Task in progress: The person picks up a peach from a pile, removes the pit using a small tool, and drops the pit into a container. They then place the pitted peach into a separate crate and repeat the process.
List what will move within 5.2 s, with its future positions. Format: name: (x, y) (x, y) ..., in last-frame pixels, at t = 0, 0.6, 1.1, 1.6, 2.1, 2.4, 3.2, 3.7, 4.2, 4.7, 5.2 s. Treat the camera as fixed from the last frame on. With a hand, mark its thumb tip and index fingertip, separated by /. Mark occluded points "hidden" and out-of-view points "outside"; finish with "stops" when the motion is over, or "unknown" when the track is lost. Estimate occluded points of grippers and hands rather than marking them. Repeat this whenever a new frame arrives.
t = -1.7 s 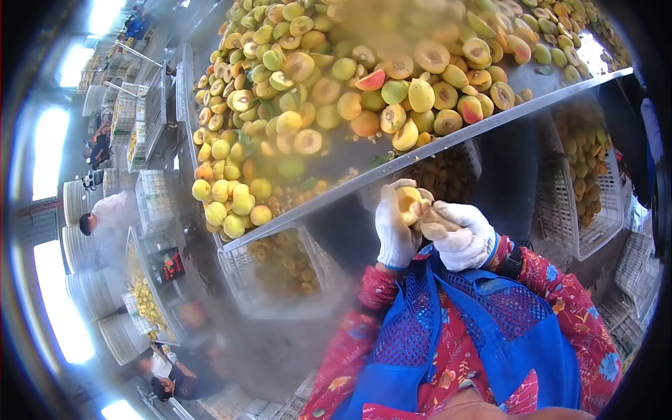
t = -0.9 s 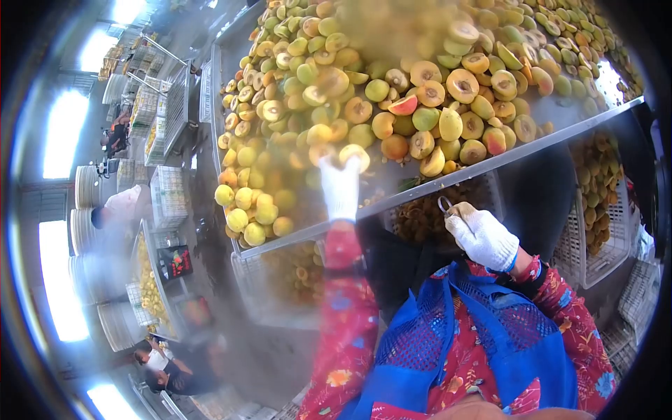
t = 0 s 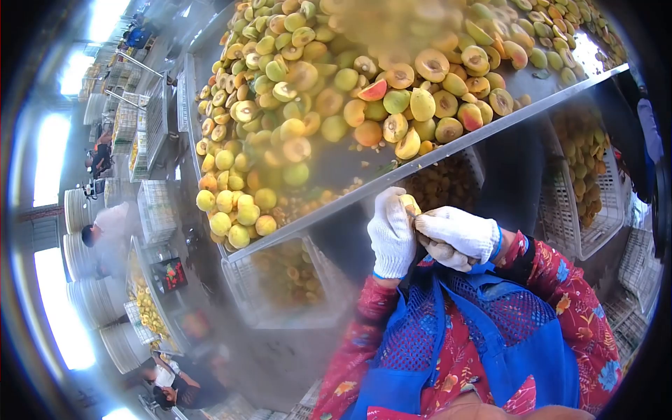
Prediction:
metal loop pitting tool: (419, 220) (436, 225) (427, 207) (424, 205) (413, 179) (426, 189) (426, 219) (432, 218) (422, 213) (435, 200) (413, 206)
yellow-orange peach half: (408, 206) (421, 208) (387, 212) hidden hidden hidden hidden hidden hidden hidden hidden
yellow-orange peach half: (297, 149) (297, 149) (297, 149) (290, 146) (385, 190) (392, 193) (413, 201) (423, 196) hidden hidden hidden
golden peach half: (293, 129) (293, 129) (293, 129) (293, 129) (293, 129) (293, 129) (293, 129) (293, 129) (293, 129) (337, 161) (387, 199)
left hand: (396, 197)/(402, 191) (410, 198)/(417, 192) (368, 206)/(386, 201) (296, 147)/(277, 145) (383, 187)/(382, 173) (383, 187)/(388, 176) (409, 200)/(406, 189) (400, 194)/(417, 187) (289, 261)/(280, 263) (321, 143)/(310, 138) (365, 183)/(398, 183)
right hand: (418, 219)/(433, 245) (436, 212)/(442, 234) (437, 202)/(433, 217) (436, 203)/(420, 219) (405, 197)/(401, 190) (416, 207)/(413, 202) (427, 216)/(432, 245) (440, 200)/(430, 227) (429, 206)/(425, 231) (437, 207)/(439, 222) (410, 221)/(422, 216)

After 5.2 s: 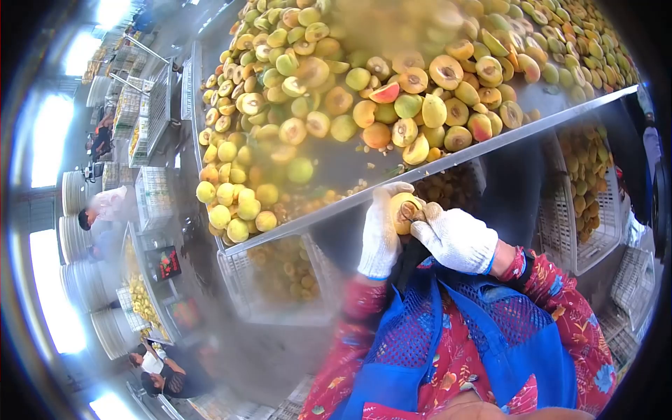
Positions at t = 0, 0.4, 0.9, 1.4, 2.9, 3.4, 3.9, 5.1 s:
metal loop pitting tool: (419, 213) (430, 228) (437, 263) (457, 222) hidden hidden (460, 206) (457, 209)
golden peach half: (403, 211) (416, 218) (423, 236) (401, 222) (428, 197) (425, 180) (435, 195) (438, 202)
left hand: (373, 187)/(406, 189) (398, 199)/(416, 206) (418, 221)/(426, 223) (381, 204)/(407, 206) (442, 201)/(448, 192) (415, 167)/(437, 173) (417, 174)/(436, 172) (423, 182)/(439, 181)
right hand: (416, 229)/(427, 223) (422, 238)/(430, 259) (432, 244)/(442, 267) (461, 211)/(466, 239) (469, 231)/(466, 251) (475, 236)/(470, 231) (454, 220)/(463, 214) (456, 221)/(462, 222)

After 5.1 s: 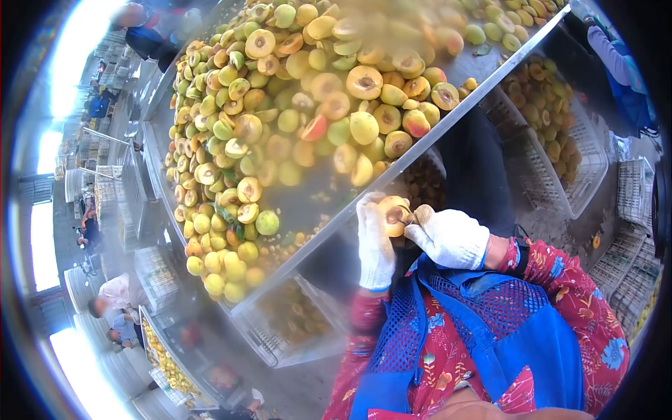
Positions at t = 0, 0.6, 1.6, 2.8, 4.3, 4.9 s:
metal loop pitting tool: (411, 217) (416, 235) (409, 203) (372, 236) hidden hidden
yellow peach half: (344, 159) (344, 159) (344, 159) (358, 229) hidden (351, 257)
left hand: (366, 205)/(385, 196) (380, 210)/(395, 200) (336, 162)/(318, 162) (341, 230)/(350, 218) (346, 248)/(351, 247) (336, 264)/(351, 257)
right hand: (411, 231)/(421, 227) (415, 220)/(425, 246) (410, 213)/(404, 202) (376, 256)/(385, 248) (375, 235)/(378, 254) (381, 218)/(376, 236)

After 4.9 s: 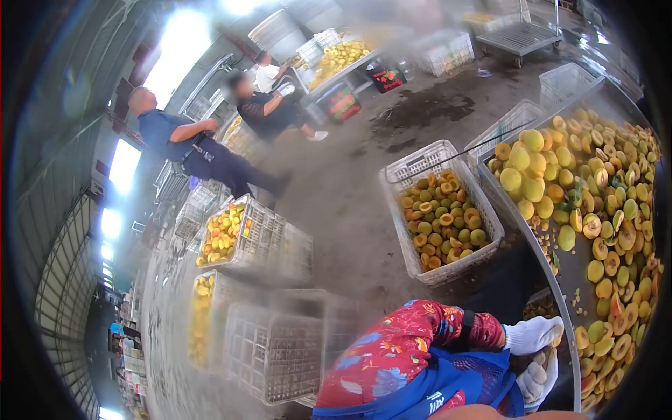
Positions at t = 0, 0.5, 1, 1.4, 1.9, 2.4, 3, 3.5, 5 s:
metal loop pitting tool: hidden hidden (549, 353) (546, 361) (544, 357) (538, 357) (562, 351) (571, 358) (553, 373)
yellow peach half: (555, 338) (554, 333) (506, 257) hidden hidden hidden hidden hidden hidden
green-skinned peach half: (566, 237) (566, 237) (566, 237) (566, 237) (566, 237) (572, 254) (580, 281) (571, 338) (564, 362)
left hand: (560, 328)/(554, 336) (559, 322)/(554, 335) (511, 245)/(504, 248) (483, 213)/(475, 211) (493, 214)/(484, 209) (572, 253)/(576, 241) (587, 259)/(590, 276) (578, 322)/(582, 322) (577, 344)/(573, 355)
right hand: (556, 355)/(549, 351) (551, 351)/(544, 350) (556, 351)/(544, 348) (552, 366)/(549, 351) (555, 359)/(546, 346) (549, 359)/(541, 350) (558, 357)/(548, 361) (570, 351)/(566, 348) (548, 376)/(542, 381)

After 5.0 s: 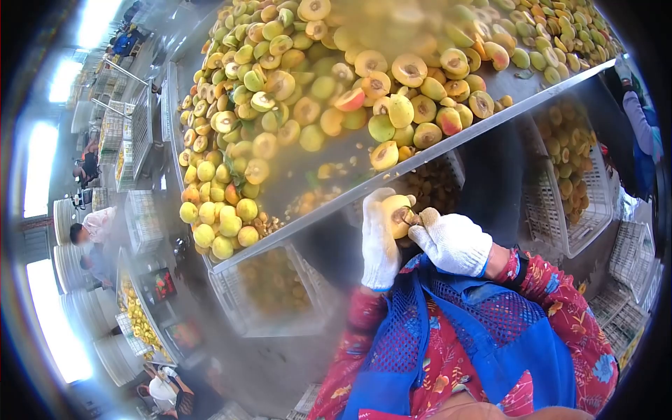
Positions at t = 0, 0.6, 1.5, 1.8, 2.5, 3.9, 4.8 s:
metal loop pitting tool: (414, 218) (420, 228) (411, 213) (409, 209) (407, 230) (394, 221) (404, 229)
green-skinned peach half: (396, 214) (403, 211) (378, 209) hidden hidden hidden hidden
orange peach half: (333, 121) (333, 121) (333, 121) (333, 121) hidden (378, 211) (389, 210)
yellow-green peach half: (312, 138) (312, 138) (312, 138) (312, 138) (311, 136) (322, 178) (322, 178)
left hand: (370, 203)/(393, 192) (384, 198)/(399, 193) (357, 203)/(364, 192) (275, 278)/(267, 286) (361, 135)/(345, 114) (357, 205)/(371, 196) (368, 205)/(381, 195)
right hand: (414, 233)/(425, 229) (420, 213)/(424, 242) (412, 182)/(402, 166) (409, 196)/(412, 216) (395, 219)/(401, 237) (393, 237)/(406, 230) (401, 217)/(407, 243)

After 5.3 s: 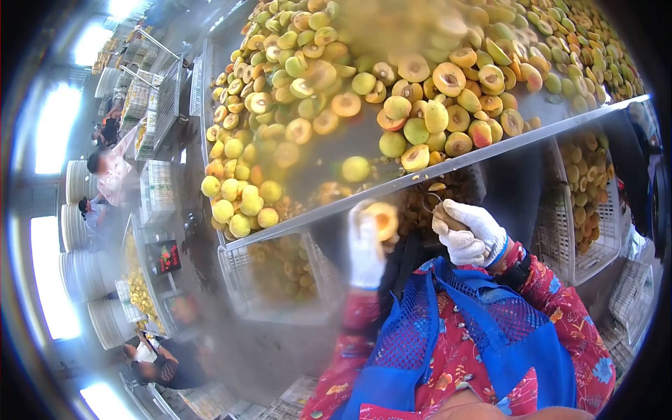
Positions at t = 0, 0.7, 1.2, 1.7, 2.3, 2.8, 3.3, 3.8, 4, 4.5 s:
metal loop pitting tool: (443, 212) (442, 211) (426, 206) (438, 201) (431, 219) hidden hidden hidden hidden (439, 231)
yellow-green peach half: (356, 169) (360, 155) (400, 201) (419, 204) (422, 210) (410, 212) (399, 214) (332, 266) (282, 290) hidden
left hand: (369, 214)/(372, 203) (371, 161)/(358, 145) (384, 199)/(387, 180) (405, 196)/(413, 188) (399, 198)/(417, 196) (417, 204)/(420, 201) (388, 204)/(394, 198) (320, 250)/(329, 244) (286, 277)/(285, 278) (278, 223)/(262, 219)
right hand: (449, 200)/(448, 227) (445, 213)/(446, 236) (421, 218)/(432, 213) (430, 216)/(435, 206) (429, 234)/(436, 233) (429, 217)/(435, 245) (430, 195)/(417, 211) (429, 175)/(421, 196) (425, 200)/(424, 227) (443, 218)/(440, 244)

